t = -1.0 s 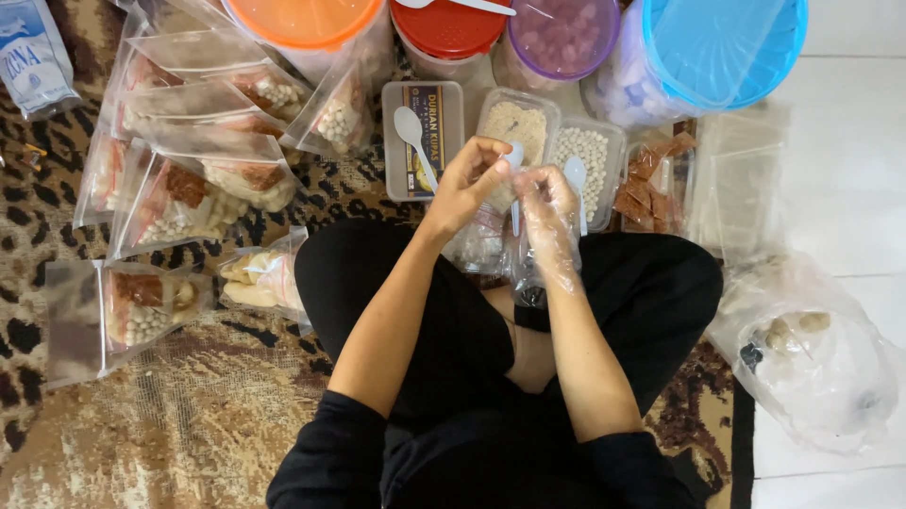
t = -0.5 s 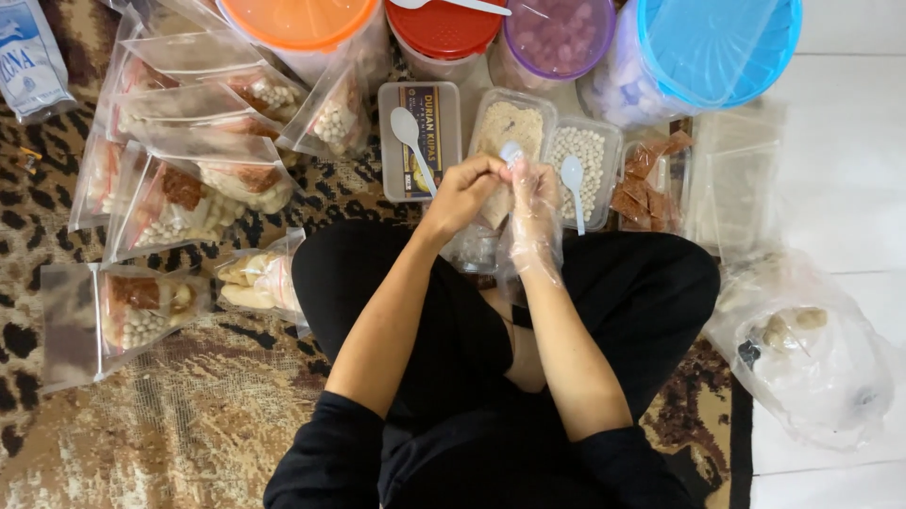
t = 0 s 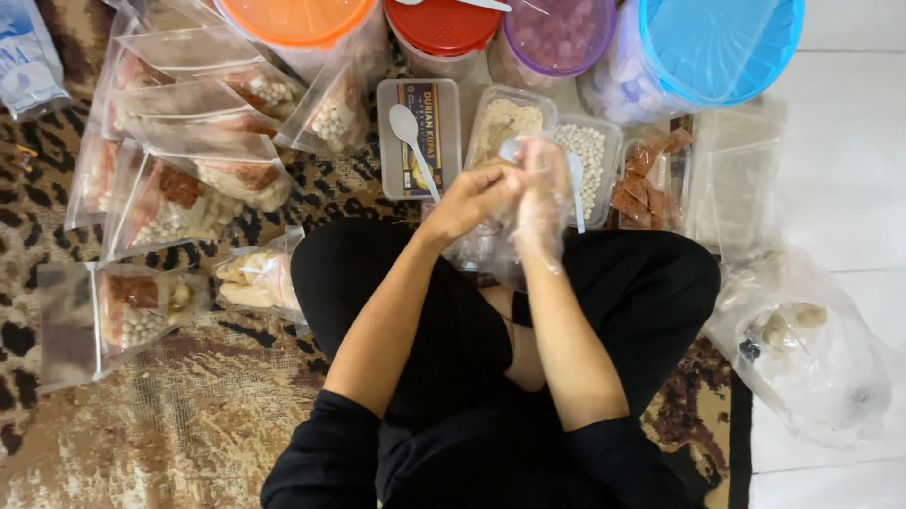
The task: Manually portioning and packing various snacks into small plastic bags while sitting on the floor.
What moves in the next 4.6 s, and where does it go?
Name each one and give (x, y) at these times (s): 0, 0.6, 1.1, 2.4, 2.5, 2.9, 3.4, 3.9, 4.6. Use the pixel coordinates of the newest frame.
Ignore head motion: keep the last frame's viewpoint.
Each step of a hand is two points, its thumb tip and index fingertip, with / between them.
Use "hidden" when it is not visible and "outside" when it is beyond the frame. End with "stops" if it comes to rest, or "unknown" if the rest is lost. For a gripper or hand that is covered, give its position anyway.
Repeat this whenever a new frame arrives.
small clear plastic bag of beige powder: (503, 202) (502, 162) (499, 162) (455, 125) (457, 126) (480, 141) (485, 144) (479, 148) (502, 102)
white plastic spoon: (512, 160) (509, 202) (515, 180) stops
left hand: (522, 192)/(532, 190) (492, 162)/(491, 128) (497, 168)/(493, 160) (455, 140)/(447, 138) (459, 142)/(451, 139) (478, 154)/(469, 149) (481, 158)/(475, 152) (476, 157)/(468, 142) (473, 147)/(472, 135)
right hand: (534, 146)/(521, 144) (492, 188)/(502, 191) (551, 159)/(557, 153) (526, 190)/(535, 173) (522, 188)/(532, 176) (547, 167)/(556, 171) (516, 168)/(530, 147) (487, 151)/(491, 147) (542, 130)/(549, 141)

